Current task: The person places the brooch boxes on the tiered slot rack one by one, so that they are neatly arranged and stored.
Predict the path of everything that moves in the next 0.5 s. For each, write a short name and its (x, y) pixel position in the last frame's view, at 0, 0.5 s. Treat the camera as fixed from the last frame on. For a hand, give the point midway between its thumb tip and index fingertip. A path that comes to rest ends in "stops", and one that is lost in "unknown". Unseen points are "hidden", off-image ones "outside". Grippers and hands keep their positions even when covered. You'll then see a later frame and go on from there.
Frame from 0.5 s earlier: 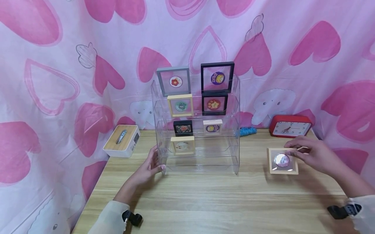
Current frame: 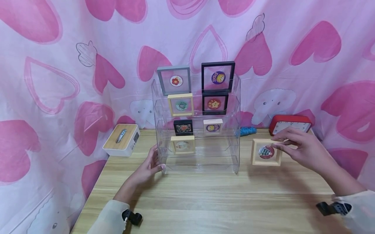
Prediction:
wooden brooch box with red round badge: (267, 153) (245, 144)
right hand: (277, 147) (255, 140)

